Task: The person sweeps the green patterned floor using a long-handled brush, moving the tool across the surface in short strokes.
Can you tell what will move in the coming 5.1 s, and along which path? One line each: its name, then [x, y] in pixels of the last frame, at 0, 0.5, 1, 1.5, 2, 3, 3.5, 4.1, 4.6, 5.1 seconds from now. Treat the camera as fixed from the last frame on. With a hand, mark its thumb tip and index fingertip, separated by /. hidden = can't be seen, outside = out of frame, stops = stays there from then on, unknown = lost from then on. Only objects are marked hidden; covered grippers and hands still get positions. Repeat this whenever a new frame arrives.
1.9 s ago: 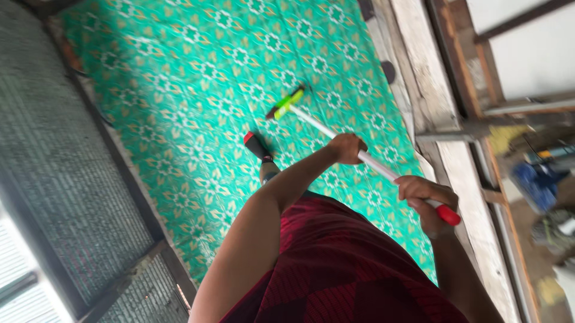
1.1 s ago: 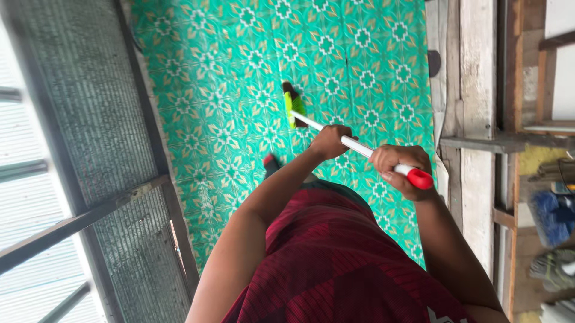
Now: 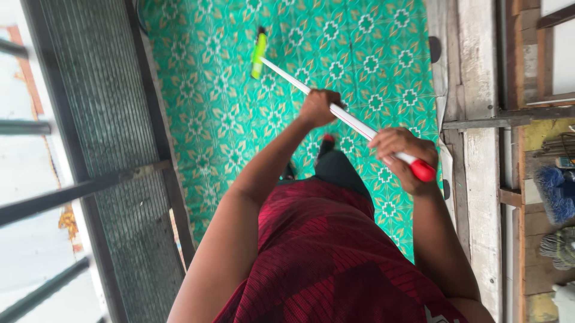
green broom with white handle and red tip: [297, 84] [341, 118] [266, 129] [374, 91] [283, 112] outside outside outside outside outside
left hand: [344, 108]/[337, 107] [381, 139]/[377, 133] [299, 132]/[297, 126] [408, 100]/[405, 98] [319, 118]/[312, 113] outside outside outside outside outside
right hand: [386, 156]/[381, 155] [444, 152]/[441, 155] [345, 135]/[338, 131] [501, 97]/[483, 109] [386, 89]/[371, 98] outside outside outside outside outside

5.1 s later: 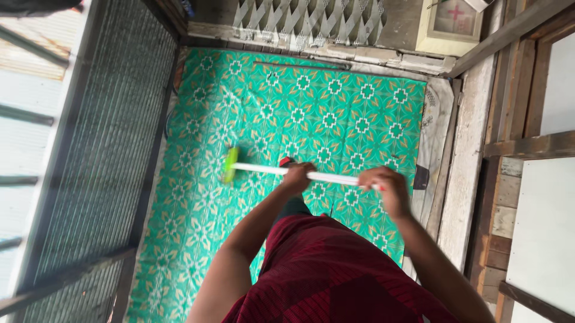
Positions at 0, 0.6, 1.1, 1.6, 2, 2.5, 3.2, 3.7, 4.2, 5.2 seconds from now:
green broom with white handle and red tip: [275, 170] [310, 99] [223, 88] [336, 8] [281, 26] [312, 1] [250, 99] [212, 145] [309, 105] [307, 228]
left hand: [312, 177]/[317, 171] [348, 118]/[351, 115] [259, 102]/[261, 98] [370, 48]/[376, 42] [309, 50]/[309, 48] [344, 38]/[349, 31] [285, 98]/[284, 98] [254, 137]/[253, 133] [349, 123]/[356, 119] [346, 236]/[352, 231]
right hand: [379, 174]/[368, 182] [389, 85]/[385, 96] [305, 57]/[299, 69] outside/[402, 0] [361, 13]/[349, 30] outside [316, 36]/[313, 51] [286, 84]/[280, 98] [366, 109]/[365, 117] [357, 310]/[353, 310]

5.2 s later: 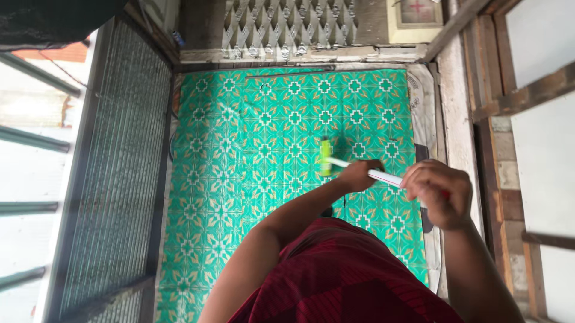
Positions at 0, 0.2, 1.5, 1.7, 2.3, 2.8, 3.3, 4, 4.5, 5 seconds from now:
green broom with white handle and red tip: [344, 164] [351, 196] outside outside outside outside outside outside outside outside
left hand: [378, 178]/[383, 173] [378, 207]/[382, 202] outside outside outside outside outside outside outside outside
right hand: [422, 187]/[417, 194] [390, 237]/[390, 237] outside outside outside outside outside outside outside outside

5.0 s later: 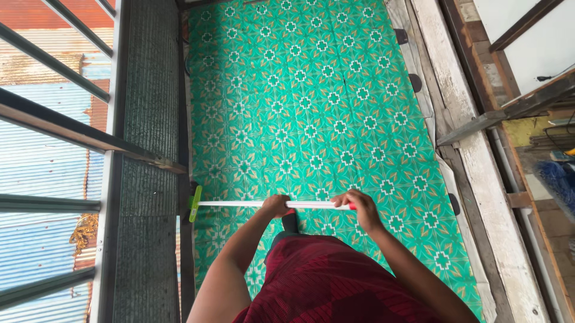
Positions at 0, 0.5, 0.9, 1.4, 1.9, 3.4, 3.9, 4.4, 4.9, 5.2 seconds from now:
green broom with white handle and red tip: [254, 204] [378, 214] [311, 230] [310, 229] [331, 213] [267, 90] [314, 15] [268, 29] outside outside
left hand: [295, 205]/[294, 200] [411, 227]/[416, 220] [349, 229]/[346, 223] [353, 228]/[350, 220] [361, 217]/[362, 212] [296, 105]/[298, 103] [344, 43]/[347, 42] [295, 52]/[295, 52] outside [336, 11]/[336, 13]
right hand: [352, 192]/[345, 206] [462, 257]/[459, 259] [407, 222]/[399, 232] [445, 211]/[436, 219] [424, 223]/[416, 232] [346, 57]/[339, 65] outside outside outside outside

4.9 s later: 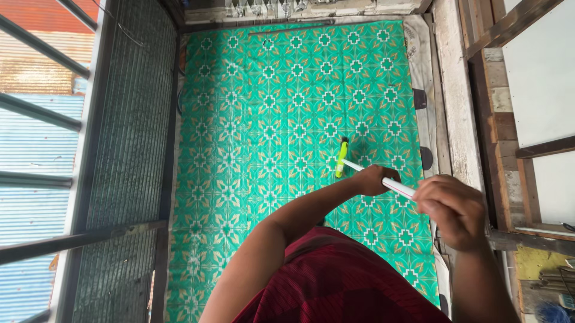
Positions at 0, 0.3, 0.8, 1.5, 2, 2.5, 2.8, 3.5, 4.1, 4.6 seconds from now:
green broom with white handle and red tip: [358, 168] [301, 165] [282, 133] [288, 79] [276, 42] [303, 22] [264, 18] outside outside outside
left hand: [394, 188]/[398, 184] [336, 173]/[336, 171] [319, 143]/[322, 137] [322, 100]/[321, 99] [313, 67]/[313, 63] [342, 54]/[342, 52] [301, 48]/[300, 49] outside outside outside
right hand: [431, 200]/[427, 210] [384, 161]/[380, 174] [384, 120]/[370, 131] [354, 47]/[349, 67] [373, 4]/[368, 24] outside outside outside outside outside

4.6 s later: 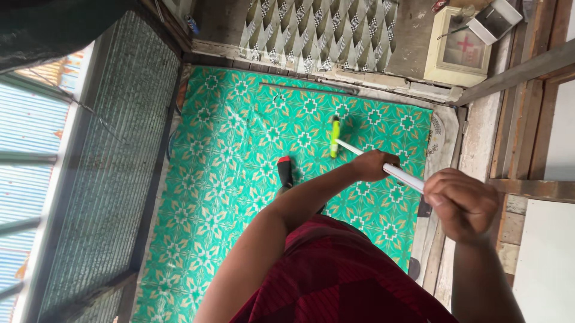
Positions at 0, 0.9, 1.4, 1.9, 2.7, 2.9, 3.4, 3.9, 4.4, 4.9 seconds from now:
green broom with white handle and red tip: [357, 152] [238, 105] [302, 81] [278, 80] [306, 73] [253, 82] [312, 75] [247, 79] [306, 89] [251, 95]
left hand: [394, 171]/[398, 166] [280, 121]/[280, 118] [343, 121]/[344, 114] [310, 110]/[308, 106] [339, 110]/[338, 105] [290, 107]/[287, 103] [352, 112]/[350, 108] [277, 106]/[279, 99] [353, 115]/[357, 108] [282, 117]/[283, 113]
right hand: [443, 192]/[445, 208] [299, 87]/[301, 98] [418, 102]/[410, 113] [355, 89]/[345, 96] [378, 86]/[367, 93] [332, 92]/[324, 100] [406, 90]/[395, 102] [321, 97]/[313, 103] [454, 112]/[433, 128] [324, 115]/[316, 121]

